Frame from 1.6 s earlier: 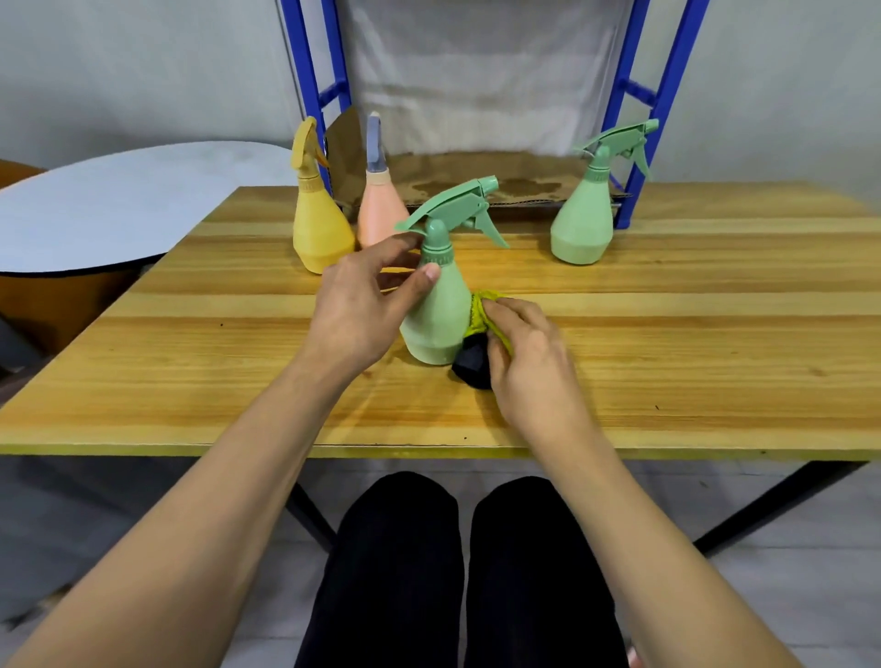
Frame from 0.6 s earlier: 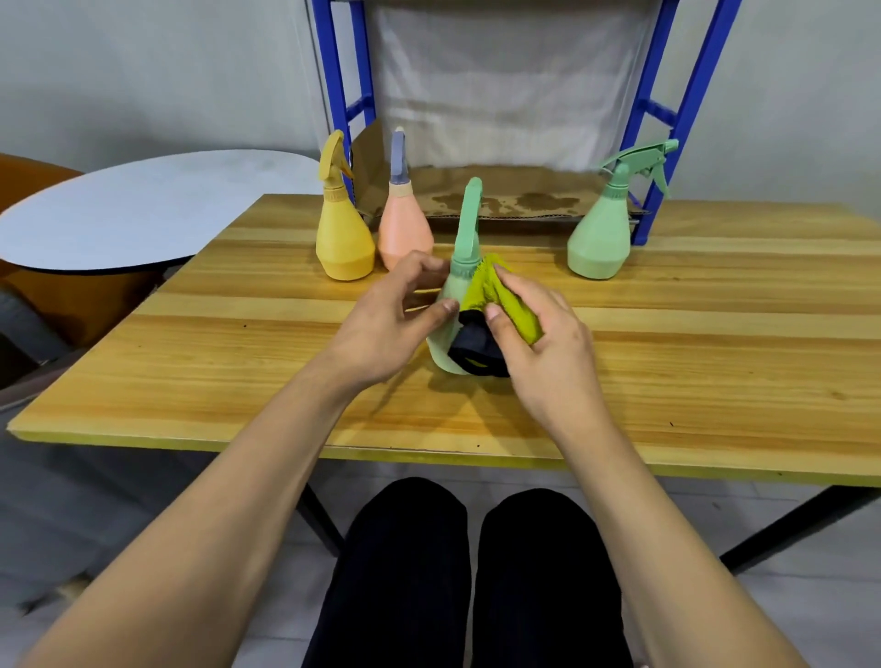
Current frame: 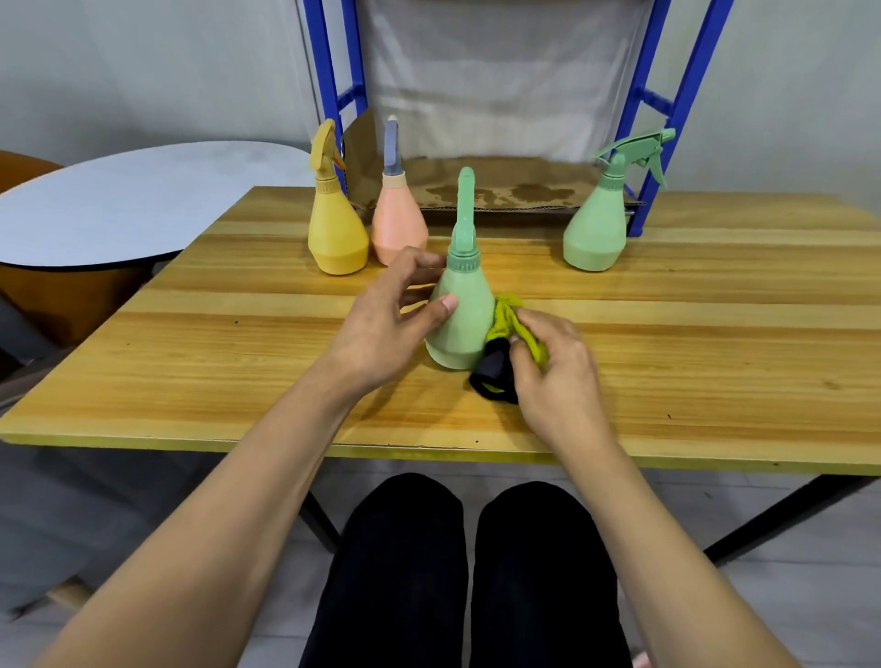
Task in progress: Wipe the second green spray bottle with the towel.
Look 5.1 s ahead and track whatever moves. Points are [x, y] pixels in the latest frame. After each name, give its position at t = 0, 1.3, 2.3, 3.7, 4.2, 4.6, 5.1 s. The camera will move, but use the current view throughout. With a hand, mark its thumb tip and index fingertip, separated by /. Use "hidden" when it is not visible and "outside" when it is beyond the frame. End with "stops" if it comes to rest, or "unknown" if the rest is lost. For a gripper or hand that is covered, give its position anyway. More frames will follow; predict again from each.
green spray bottle: [463, 300] [459, 298] [471, 298] [448, 296] [458, 304] [447, 303] [444, 302]
yellow-green and black towel: [502, 347] [504, 346] [509, 339] [479, 311] [491, 314] [494, 334] [491, 333]
left hand: [451, 298]/[446, 266] [456, 307]/[442, 265] [474, 315]/[457, 282] [459, 293]/[448, 272] [455, 284]/[444, 264] [461, 298]/[432, 260] [461, 330]/[431, 260]
right hand: [515, 339]/[510, 308] [513, 340]/[509, 304] [522, 331]/[514, 294] [493, 302]/[493, 270] [500, 300]/[499, 273] [503, 330]/[502, 286] [492, 336]/[487, 297]

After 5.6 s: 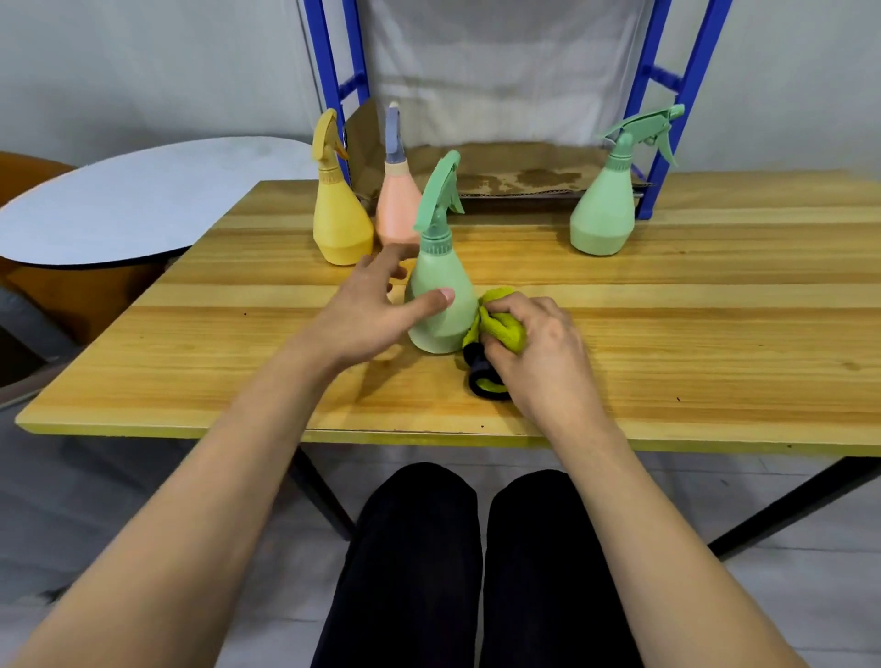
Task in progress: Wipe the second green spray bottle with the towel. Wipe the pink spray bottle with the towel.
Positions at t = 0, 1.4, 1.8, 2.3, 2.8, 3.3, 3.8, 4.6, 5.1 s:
green spray bottle: [440, 285] [422, 274] [429, 265] [464, 234] [561, 169] [546, 150] stops
yellow-green and black towel: [493, 340] [482, 343] [485, 339] [518, 331] [561, 314] [556, 309] [506, 291] [514, 292] [537, 318]
pink spray bottle: [399, 200] [399, 200] [399, 200] [399, 200] [399, 200] [399, 200] [399, 200] [439, 242] [442, 296]
left hand: [451, 296]/[423, 249] [477, 298]/[417, 259] [447, 295]/[414, 240] [475, 290]/[438, 230] [549, 233]/[513, 192] [522, 208]/[495, 162] [421, 122]/[394, 69] [410, 172]/[425, 147] [408, 220]/[433, 187]
right hand: [487, 336]/[489, 302] [472, 335]/[487, 311] [474, 332]/[487, 306] [518, 320]/[526, 297] [564, 317]/[573, 283] [557, 307]/[564, 277] [504, 293]/[518, 265] [516, 296]/[525, 263] [546, 300]/[544, 273]

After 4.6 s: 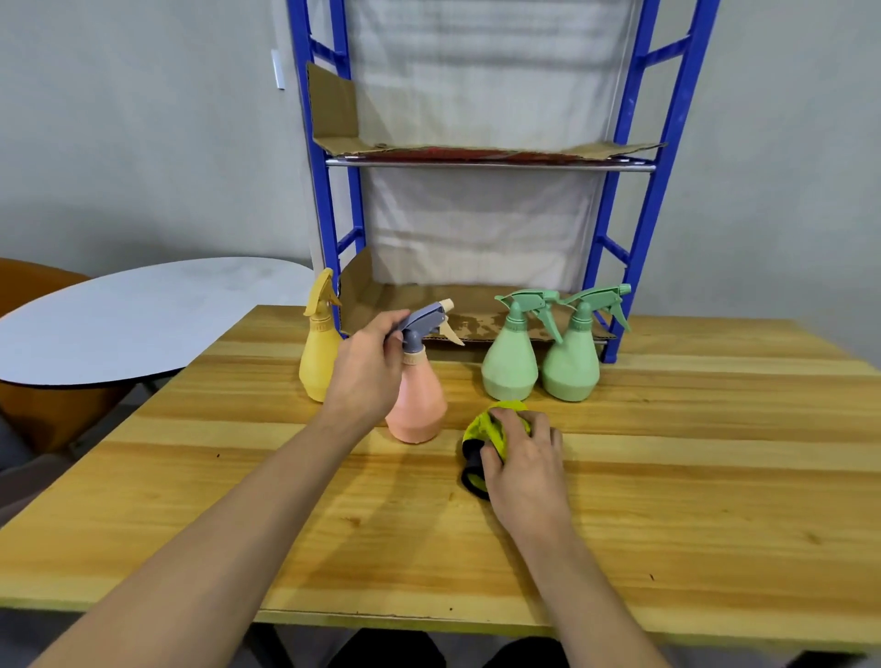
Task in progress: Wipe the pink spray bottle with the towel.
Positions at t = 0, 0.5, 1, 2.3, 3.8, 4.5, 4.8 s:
yellow-green and black towel: [486, 441] [507, 476] [476, 387] [487, 423] [400, 391] [370, 409] [361, 368]
pink spray bottle: [416, 391] [414, 454] [414, 457] [409, 457] [424, 450] [422, 456] [426, 444]
left hand: [391, 333]/[407, 311] [385, 386]/[409, 357] [415, 390]/[420, 375] [410, 388]/[418, 369] [439, 485]/[401, 418] [438, 480]/[406, 421] [443, 482]/[409, 416]
right hand: [488, 446]/[497, 411] [515, 458]/[512, 431] [462, 374]/[477, 332] [472, 425]/[474, 393] [383, 413]/[378, 365] [352, 416]/[355, 377] [337, 363]/[368, 360]

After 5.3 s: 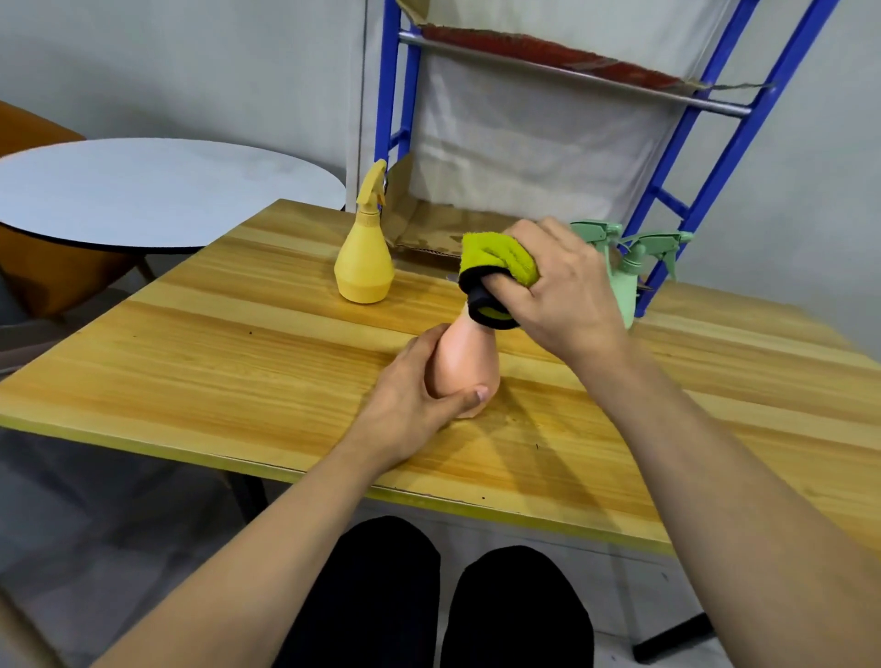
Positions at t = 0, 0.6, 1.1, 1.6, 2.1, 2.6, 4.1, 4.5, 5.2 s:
yellow-green and black towel: [493, 273] [530, 293] [540, 319] [517, 397] [510, 347] [516, 368] [494, 404] [525, 330] [486, 351]
pink spray bottle: [465, 357] [464, 351] [465, 353] [464, 351] [466, 373] [470, 361] [438, 362] [446, 363] [445, 369]
left hand: [485, 393]/[450, 324] [487, 392]/[448, 328] [487, 394]/[450, 330] [486, 380]/[443, 315] [483, 314]/[491, 298] [481, 309]/[482, 294] [442, 311]/[437, 289] [443, 347]/[447, 308] [458, 342]/[450, 312]
right hand: [489, 267]/[504, 253] [530, 279]/[531, 281] [572, 290]/[548, 306] [510, 422]/[531, 382] [510, 341]/[518, 308] [514, 351]/[501, 331] [493, 425]/[505, 376] [528, 318]/[531, 304] [493, 362]/[493, 323]

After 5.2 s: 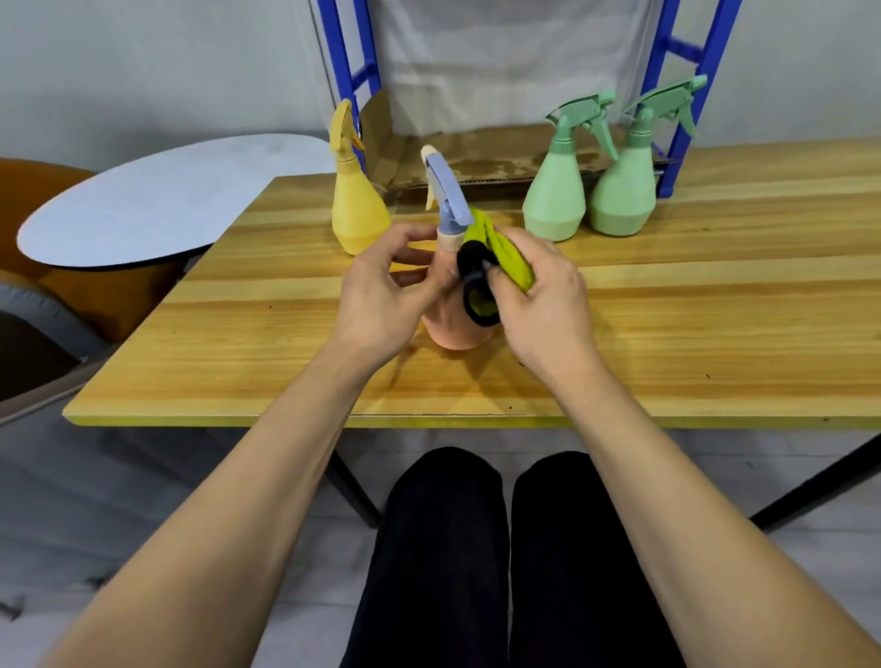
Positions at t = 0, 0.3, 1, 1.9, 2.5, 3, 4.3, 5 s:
yellow-green and black towel: [489, 264] [498, 275] [519, 309] [528, 290] [519, 302] [524, 303] [501, 281] [495, 311]
pink spray bottle: [450, 292] [458, 296] [466, 263] [478, 276] [472, 270] [472, 262] [456, 276] [433, 268]
left hand: [456, 261]/[443, 233] [469, 267]/[453, 241] [486, 253]/[444, 231] [493, 279]/[462, 241] [480, 271]/[454, 241] [483, 245]/[453, 210] [460, 261]/[441, 242] [439, 252]/[413, 232]
right hand: [498, 274]/[489, 234] [501, 265]/[490, 233] [528, 331]/[529, 278] [535, 286]/[521, 245] [523, 308]/[513, 254] [534, 319]/[526, 264] [510, 301]/[492, 256] [496, 307]/[501, 259]

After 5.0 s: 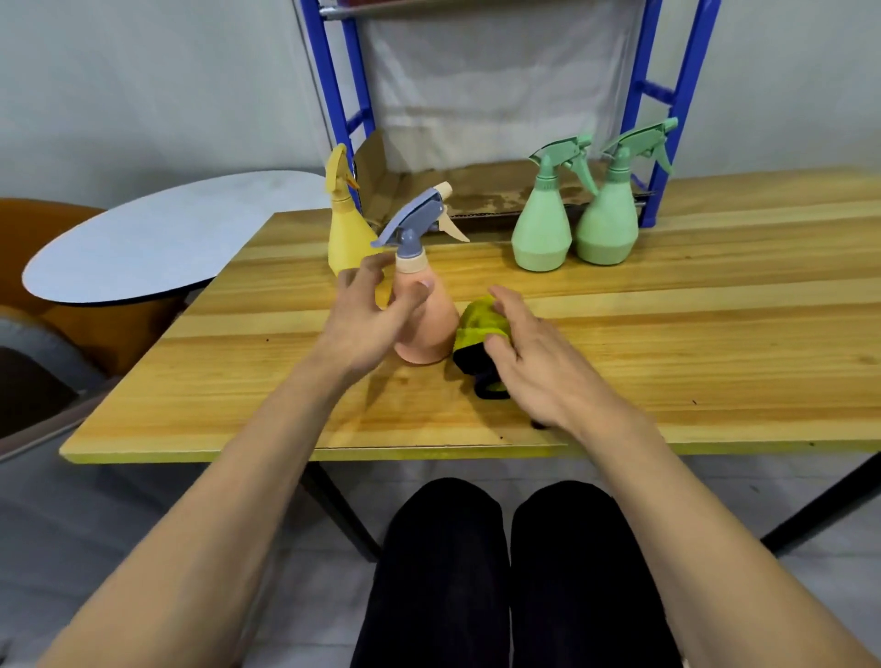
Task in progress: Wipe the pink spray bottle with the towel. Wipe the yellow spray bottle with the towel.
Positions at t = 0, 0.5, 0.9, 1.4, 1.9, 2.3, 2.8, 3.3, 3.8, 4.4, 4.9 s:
yellow-green and black towel: [482, 342] [479, 340] [482, 356] [490, 328] [478, 346] [478, 344] [523, 321] [524, 313] [499, 299] [503, 302] [539, 248]
pink spray bottle: [420, 303] [429, 302] [432, 299] [428, 322] [431, 287] [427, 288] [443, 265] [469, 217] [455, 208] stops
yellow spray bottle: [350, 233] [350, 233] [350, 233] [350, 233] [350, 233] [350, 233] [350, 233] [350, 233] [350, 233] [375, 256] [429, 319]
left hand: [426, 287]/[402, 267] [435, 299]/[404, 286] [459, 304]/[409, 276] [435, 343]/[425, 293] [464, 306]/[410, 278] [451, 307]/[403, 282] [459, 296]/[420, 243] [484, 242]/[446, 202] [383, 191]/[363, 166] [352, 189]/[355, 187] [413, 239]/[424, 219]
right hand: [483, 338]/[486, 292] [476, 344]/[486, 305] [471, 362]/[494, 330] [486, 333]/[492, 297] [467, 351]/[492, 318] [460, 354]/[486, 318] [525, 322]/[522, 281] [520, 317]/[521, 280] [493, 317]/[503, 286] [496, 313]/[509, 271] [557, 231]/[560, 204]

